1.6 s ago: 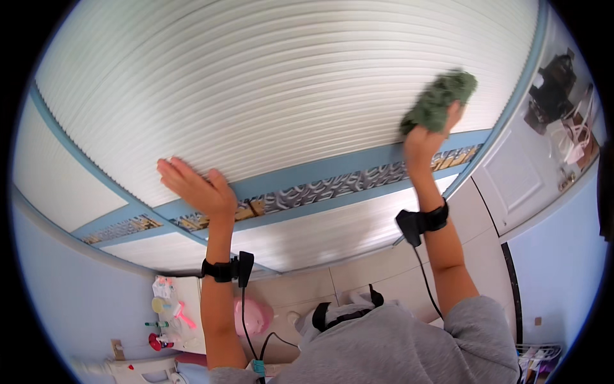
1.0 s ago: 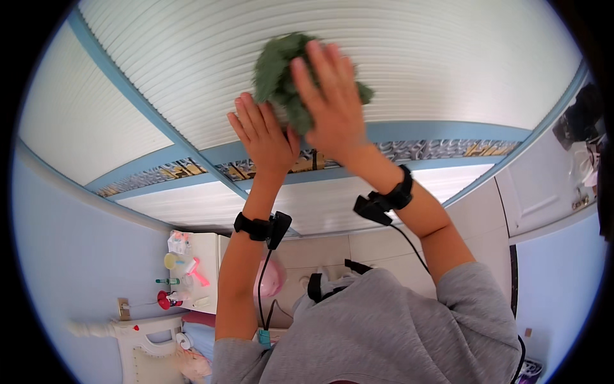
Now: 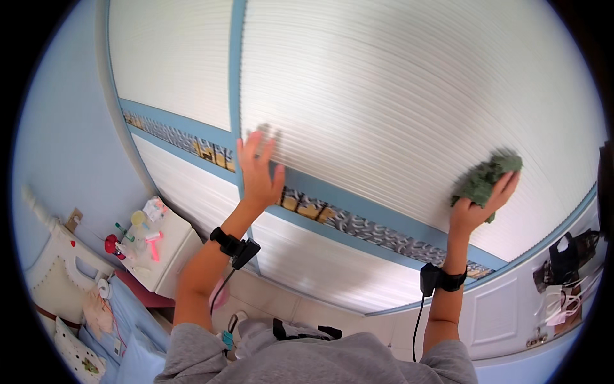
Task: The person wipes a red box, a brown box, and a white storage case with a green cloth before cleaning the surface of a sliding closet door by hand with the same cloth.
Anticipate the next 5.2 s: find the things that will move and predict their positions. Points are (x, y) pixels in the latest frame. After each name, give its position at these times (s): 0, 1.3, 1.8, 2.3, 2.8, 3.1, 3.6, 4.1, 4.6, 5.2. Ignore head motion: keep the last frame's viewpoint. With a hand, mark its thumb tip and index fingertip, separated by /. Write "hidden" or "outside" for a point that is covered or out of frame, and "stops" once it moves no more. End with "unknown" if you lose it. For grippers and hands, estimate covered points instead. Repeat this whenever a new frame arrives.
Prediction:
green cloth: (485, 180) (470, 217) (297, 177) (278, 178) (386, 239) (402, 251) (324, 220) (278, 208) (316, 224) (392, 259)
left hand: (278, 163)/(270, 138) (239, 136)/(230, 125) (249, 137)/(243, 127) (246, 151)/(242, 144) (224, 140)/(210, 135) (226, 138)/(223, 142) (243, 143)/(235, 139) (264, 152)/(257, 140) (248, 139)/(244, 136) (233, 146)/(224, 138)
right hand: (482, 185)/(513, 170) (459, 215)/(489, 209) (298, 192)/(286, 167) (287, 192)/(273, 171) (381, 244)/(384, 233) (390, 255)/(405, 243) (313, 231)/(301, 217) (261, 217)/(251, 211) (324, 237)/(309, 228) (402, 267)/(387, 261)

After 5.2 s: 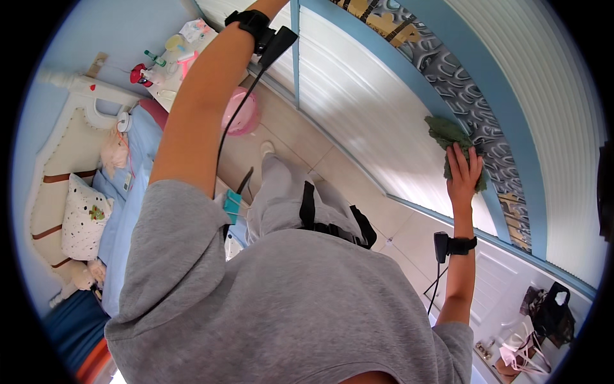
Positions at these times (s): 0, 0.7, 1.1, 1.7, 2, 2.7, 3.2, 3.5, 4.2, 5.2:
green cloth: (455, 149) (358, 65) (341, 58) (409, 144) (442, 187) (337, 78) (382, 118) (417, 161) (398, 150) (350, 96)
left hand: outside outside (322, 12)/(317, 12) (296, 5)/(297, 9) (294, 4)/(298, 8) (316, 9)/(313, 13) (305, 10)/(307, 11) (294, 6)/(295, 5) (313, 8)/(314, 8) (324, 12)/(319, 10)
right hand: (458, 166)/(449, 147) (354, 73)/(346, 61) (320, 61)/(314, 51) (410, 155)/(403, 141) (441, 194)/(436, 183) (335, 86)/(324, 78) (379, 126)/(372, 117) (414, 169)/(409, 158) (395, 158)/(387, 149) (341, 103)/(335, 97)

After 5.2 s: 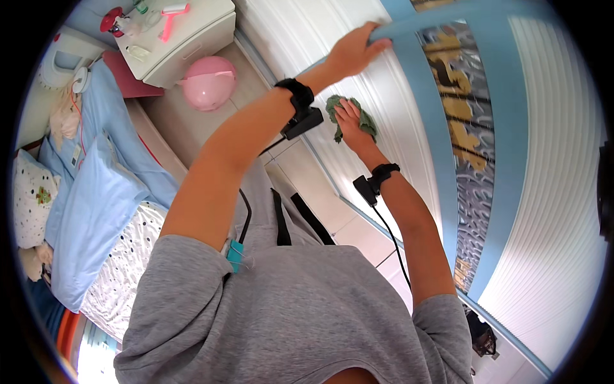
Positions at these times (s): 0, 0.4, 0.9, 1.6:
green cloth: (352, 117) (389, 198) (392, 212) (347, 116)
left hand: (390, 44)/(378, 31) (355, 7)/(349, 4) (354, 14)/(348, 10) (348, 48)/(338, 43)
right hand: (340, 121)/(336, 112) (381, 199)/(379, 190) (386, 215)/(384, 207) (341, 124)/(335, 111)

